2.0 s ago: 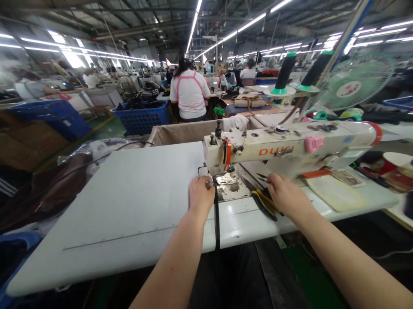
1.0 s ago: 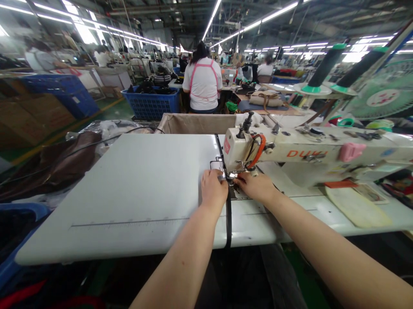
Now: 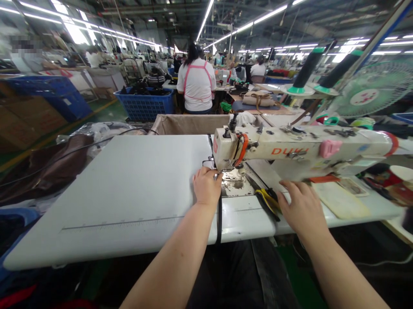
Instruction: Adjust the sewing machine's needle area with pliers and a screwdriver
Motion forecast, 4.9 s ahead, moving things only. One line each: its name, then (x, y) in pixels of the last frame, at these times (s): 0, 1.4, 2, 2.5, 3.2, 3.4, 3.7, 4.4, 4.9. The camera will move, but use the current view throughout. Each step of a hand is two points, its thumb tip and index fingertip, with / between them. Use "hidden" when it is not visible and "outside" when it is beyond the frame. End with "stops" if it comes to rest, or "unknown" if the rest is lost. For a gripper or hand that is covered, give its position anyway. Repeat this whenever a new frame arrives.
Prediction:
yellow and black needle-nose pliers: (265, 197) (237, 210) (232, 204) (230, 202) (231, 200) stops
left hand: (219, 174)/(219, 174) (207, 179)/(210, 175) (228, 185)/(225, 192) (228, 183)/(224, 191) stops
right hand: (279, 188)/(281, 181) (233, 212)/(232, 213) (229, 202)/(226, 205) (226, 198)/(226, 204) (223, 197)/(228, 203) stops

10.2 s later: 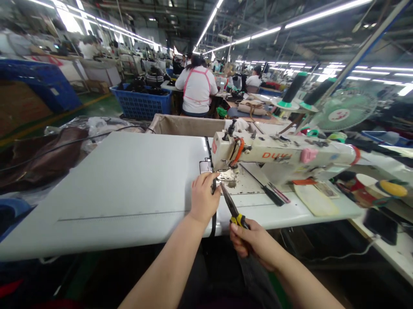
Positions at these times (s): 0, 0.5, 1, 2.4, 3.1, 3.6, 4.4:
yellow and black needle-nose pliers: (236, 217) (261, 241) (260, 244) (283, 204) stops
left hand: (216, 184)/(219, 174) (218, 198)/(219, 198) (225, 205)/(219, 206) (241, 223)/(231, 212) (230, 220)/(223, 225) (226, 222)/(219, 214) (223, 222)/(218, 219)
right hand: (229, 222)/(236, 232) (241, 241)/(235, 235) (252, 246)/(246, 242) (249, 205)/(243, 203) (299, 172)/(291, 177) (296, 162)/(293, 164) (285, 156)/(284, 159)

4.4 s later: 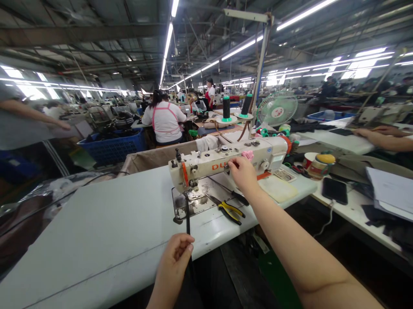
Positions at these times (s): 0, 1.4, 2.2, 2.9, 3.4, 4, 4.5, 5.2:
thin sewing machine needle: hidden hidden hidden (204, 233) (198, 231) (200, 228) (200, 227) (190, 196)
left hand: (193, 242)/(191, 241) (202, 240)/(202, 231) (202, 233)/(204, 225) (207, 234)/(207, 238) (199, 228)/(195, 226) (200, 228)/(200, 229) (200, 227)/(200, 229) (187, 200)/(189, 198)
right hand: (230, 162)/(231, 165) (211, 202)/(213, 203) (209, 211)/(209, 212) (202, 230)/(202, 234) (202, 234)/(202, 237) (201, 230)/(204, 236) (200, 230)/(204, 236) (205, 227)/(207, 232)

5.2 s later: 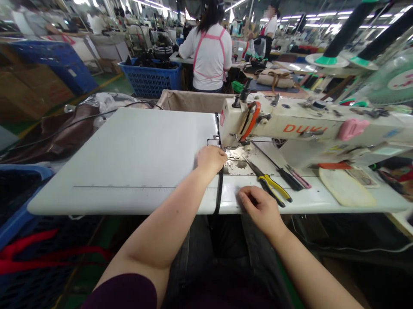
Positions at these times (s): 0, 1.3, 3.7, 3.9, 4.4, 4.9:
yellow and black needle-nose pliers: (267, 180) (267, 180) (267, 180) (266, 181) (260, 189) (229, 181)
right hand: (241, 192)/(240, 198) (242, 193)/(241, 197) (330, 171)/(321, 170) (268, 189)/(276, 178) (262, 189)/(253, 195) (228, 185)/(225, 186)

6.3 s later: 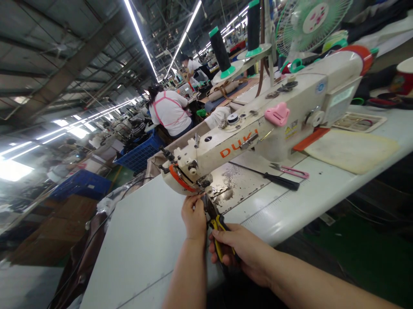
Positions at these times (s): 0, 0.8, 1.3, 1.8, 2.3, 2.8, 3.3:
left hand: (200, 199)/(204, 195) (200, 199)/(205, 195) (214, 206)/(211, 215) (217, 207)/(210, 215) (217, 207)/(209, 215) (206, 207)/(210, 210) unknown
right hand: (214, 230)/(211, 240) (208, 226)/(208, 237) (207, 231)/(210, 239) (208, 232)/(210, 240) (206, 232)/(210, 240) (203, 234)/(209, 242) (203, 235)/(209, 242)

